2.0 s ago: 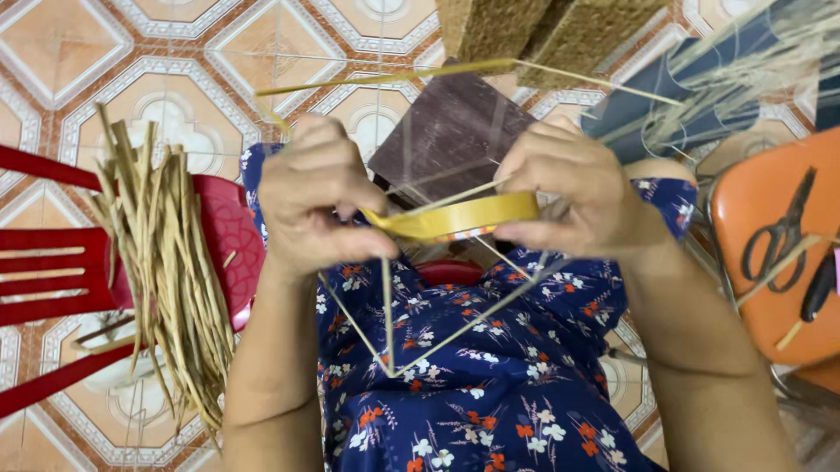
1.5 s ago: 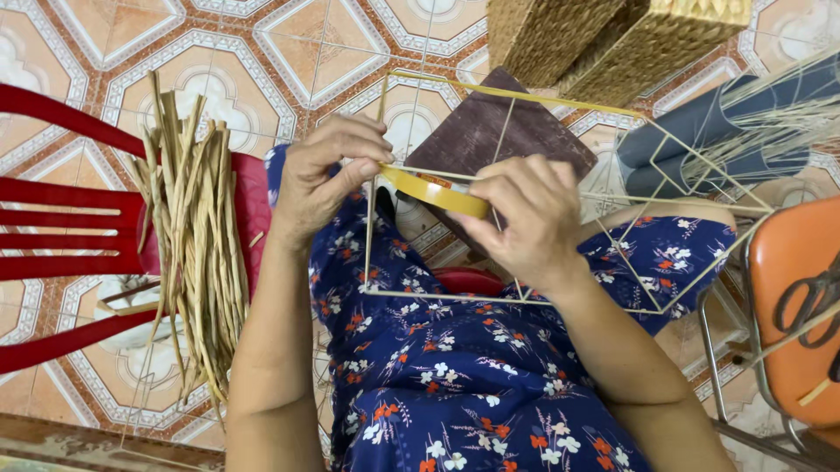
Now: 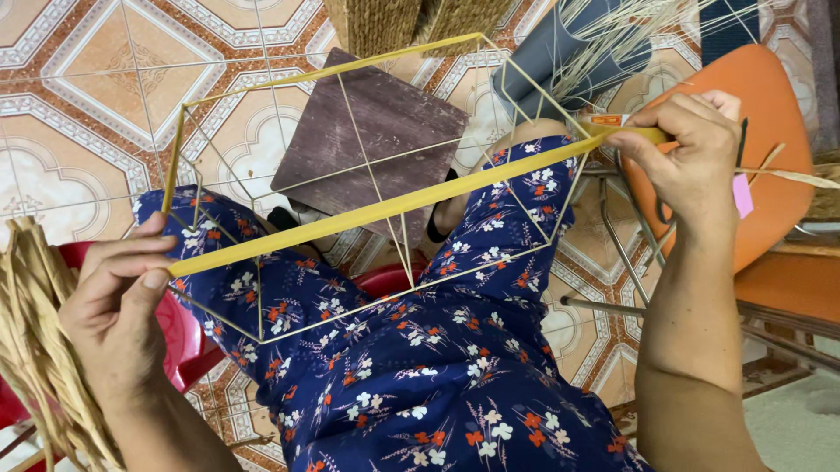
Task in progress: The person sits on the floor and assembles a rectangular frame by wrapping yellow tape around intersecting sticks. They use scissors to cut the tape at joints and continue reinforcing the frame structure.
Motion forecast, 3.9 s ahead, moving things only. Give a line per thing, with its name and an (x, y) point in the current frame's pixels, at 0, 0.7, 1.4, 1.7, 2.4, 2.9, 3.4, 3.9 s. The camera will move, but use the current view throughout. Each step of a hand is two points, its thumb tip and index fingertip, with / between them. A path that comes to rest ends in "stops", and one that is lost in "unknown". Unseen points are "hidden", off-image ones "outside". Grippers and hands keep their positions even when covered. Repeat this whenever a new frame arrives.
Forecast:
rectangular wire basket frame: (374, 177) (376, 179) (355, 184) (370, 184) (360, 180) (357, 169) (395, 198) (331, 189)
roll of yellow tape: (623, 132) (638, 132) (573, 134) (578, 147) (597, 174) (592, 214) (472, 283) (367, 305)
left hand: (163, 265)/(165, 256) (167, 270)/(174, 263) (371, 237)/(358, 222) (417, 215)/(386, 227) (564, 197)/(559, 188) (591, 272)/(535, 254) (399, 328)/(367, 308) (277, 331)/(271, 308)
right hand: (612, 144)/(635, 135) (624, 134)/(648, 133) (562, 151)/(568, 135) (566, 161)/(573, 145) (577, 189)/(603, 125) (567, 203)/(585, 184) (472, 268)/(501, 242) (372, 313)/(404, 284)

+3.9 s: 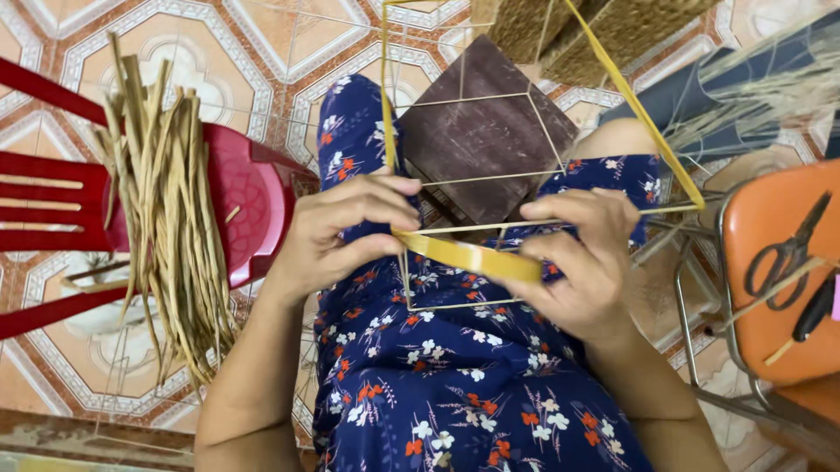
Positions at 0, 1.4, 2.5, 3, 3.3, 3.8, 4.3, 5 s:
rectangular wire basket frame: (505, 144) (524, 164) (500, 150) (527, 128) (535, 126) (528, 126) (530, 137) (561, 138)
roll of yellow tape: (486, 258) (733, 222) (681, 247) (639, 192) (512, 190) (544, 156) (672, 194) (749, 221)
left hand: (402, 248)/(405, 227) (400, 231)/(399, 218) (664, 230)/(663, 219) (592, 174)/(577, 192) (446, 181)/(445, 208) (475, 183)/(451, 177) (456, 198)/(450, 187) (479, 182)/(477, 172)
right hand: (484, 268)/(531, 251) (693, 233)/(719, 206) (652, 241)/(666, 220) (621, 208)/(654, 193) (516, 194)/(544, 180) (540, 182)/(552, 132) (687, 220)/(685, 153) (788, 262)/(788, 206)

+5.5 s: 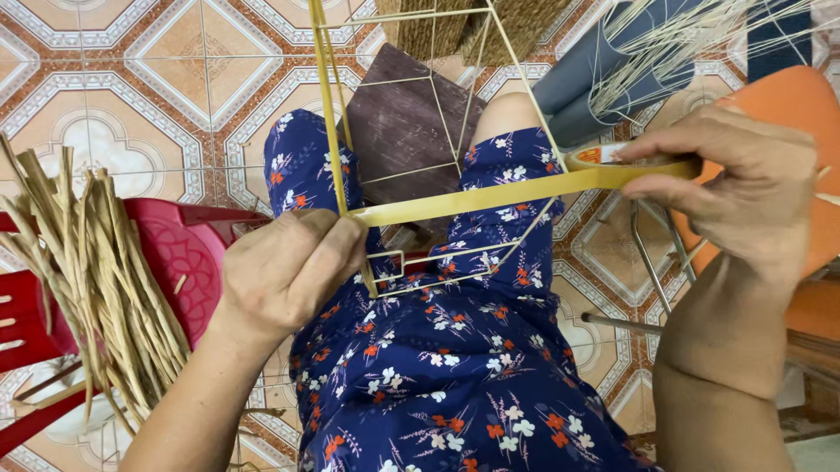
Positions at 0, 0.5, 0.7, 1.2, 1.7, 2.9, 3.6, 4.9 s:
rectangular wire basket frame: (433, 138) (423, 142) (423, 144) (431, 140) (370, 136) (385, 144) (391, 157) (405, 152)
roll of yellow tape: (630, 164) (578, 142) (562, 159) (529, 170) (507, 166) (300, 199) (497, 166) (561, 163)
left hand: (359, 222)/(354, 216) (375, 220)/(348, 211) (387, 226)/(381, 206) (498, 232)/(512, 187) (470, 170)/(461, 169) (310, 221)/(272, 221) (303, 230)/(291, 224) (363, 225)/(353, 210)
right hand: (622, 183)/(635, 140) (574, 185)/(552, 174) (547, 203)/(555, 174) (544, 204)/(570, 151) (499, 196)/(508, 164) (297, 214)/(271, 168) (514, 180)/(483, 152) (562, 171)/(541, 155)

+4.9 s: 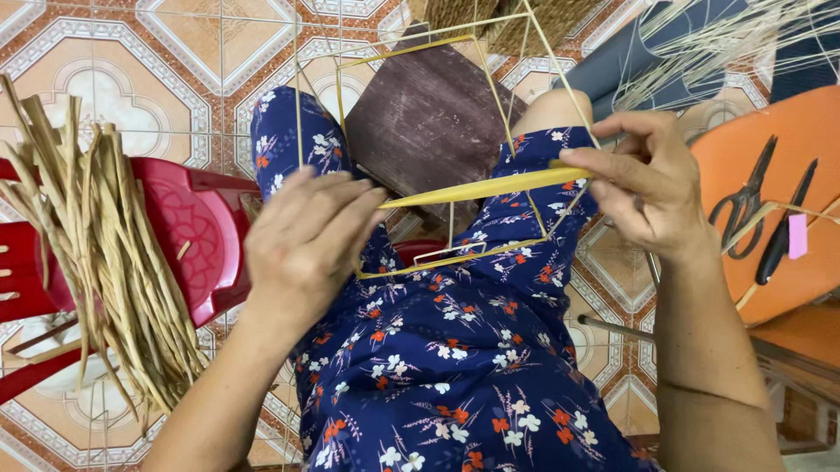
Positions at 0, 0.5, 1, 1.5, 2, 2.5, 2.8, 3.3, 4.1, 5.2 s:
rectangular wire basket frame: (433, 138) (432, 133) (420, 127) (431, 174) (473, 181) (467, 180) (456, 170) (464, 144) (459, 143) (454, 154)
roll of yellow tape: (591, 167) (577, 161) (603, 166) (548, 178) (532, 178) (522, 183) (507, 137) (371, 153) (698, 150) (716, 124)
left hand: (383, 210)/(375, 194) (482, 214)/(471, 184) (577, 188)/(572, 182) (499, 280)/(465, 260) (437, 253)/(453, 236) (438, 261)/(440, 258) (427, 213)/(410, 188) (290, 140)/(293, 137) (279, 171)/(279, 161) (247, 179)/(252, 183)
right hand: (590, 175)/(572, 156) (572, 176)/(577, 147) (586, 159)/(594, 150) (505, 154)/(534, 136) (502, 146)/(531, 140) (498, 148)/(527, 147) (498, 102)/(527, 107) (391, 151)/(402, 128) (704, 189)/(711, 161) (697, 120)/(714, 117)

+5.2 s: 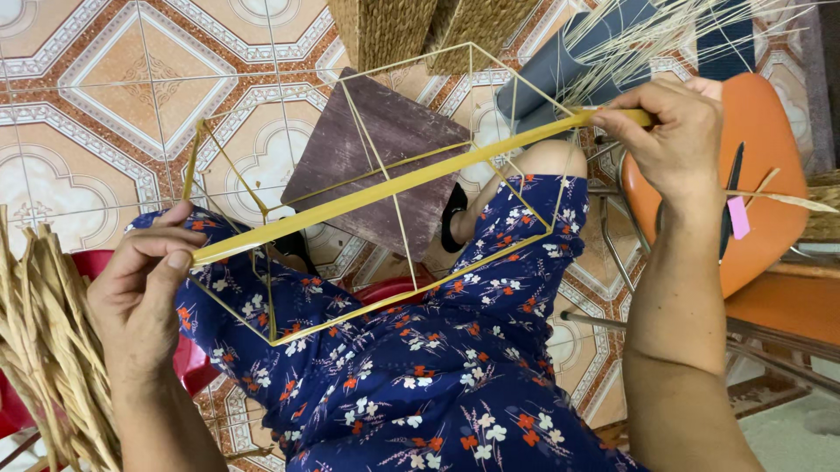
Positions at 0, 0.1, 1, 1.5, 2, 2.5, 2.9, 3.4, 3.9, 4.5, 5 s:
rectangular wire basket frame: (383, 190) (385, 191) (379, 188) (378, 184) (357, 189) (396, 155) (386, 202) (352, 203) (376, 197) stops
roll of yellow tape: (617, 119) (613, 121) (558, 119) (554, 137) (573, 134) (567, 199) (397, 286) (473, 293) (635, 157) (573, 180) (532, 188)
left hand: (184, 253)/(190, 256) (187, 250)/(193, 253) (354, 204)/(328, 212) (393, 182)/(381, 148) (548, 126)/(539, 123) (542, 258)/(493, 250) (320, 311)/(318, 302) (313, 331)/(299, 302) (299, 335)/(292, 327) (325, 335)/(322, 309) (397, 282)/(368, 293)
right hand: (600, 119)/(614, 113) (594, 118)/(605, 114) (559, 122)/(560, 117) (551, 126)/(555, 121) (558, 153)/(563, 120) (558, 190)/(568, 163) (414, 287)/(431, 263) (547, 398)/(520, 319) (621, 195)/(655, 169) (550, 178)/(537, 179) (537, 197)/(539, 183)

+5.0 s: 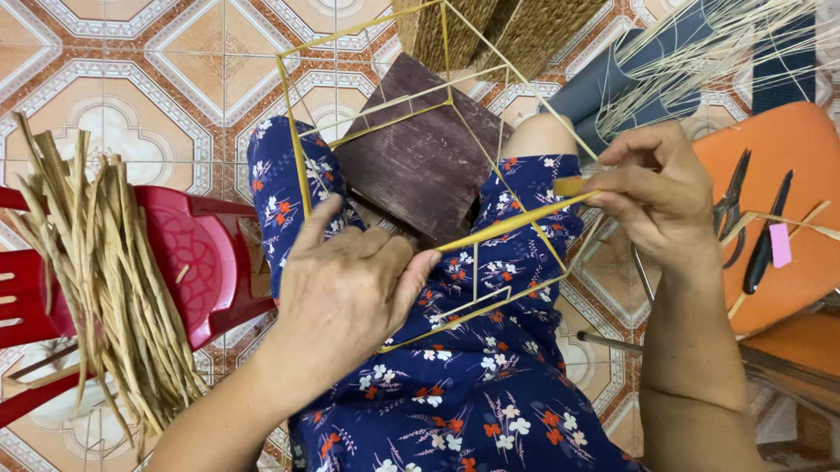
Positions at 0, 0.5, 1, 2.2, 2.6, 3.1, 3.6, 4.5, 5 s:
rectangular wire basket frame: (433, 170) (424, 164) (389, 209) (416, 159) (411, 165) (415, 180) (413, 182) (410, 175) (407, 198)
roll of yellow tape: (581, 186) (560, 199) (536, 215) (315, 211) (585, 172) (664, 142) (630, 142) (566, 139) (593, 127)
left hand: (438, 253)/(407, 260) (593, 191)/(591, 177) (556, 292)/(497, 265) (271, 205)/(267, 184) (248, 219)/(245, 210) (226, 235)/(230, 234) (221, 225)/(226, 229) (410, 186)/(409, 184) (317, 218)/(311, 230)
right hand: (585, 196)/(590, 182) (590, 206)/(598, 150) (511, 200)/(505, 123) (325, 247)/(329, 213) (621, 216)/(610, 182) (647, 153)/(669, 146) (616, 143)/(635, 140) (431, 184)/(433, 186) (462, 184)/(470, 182)

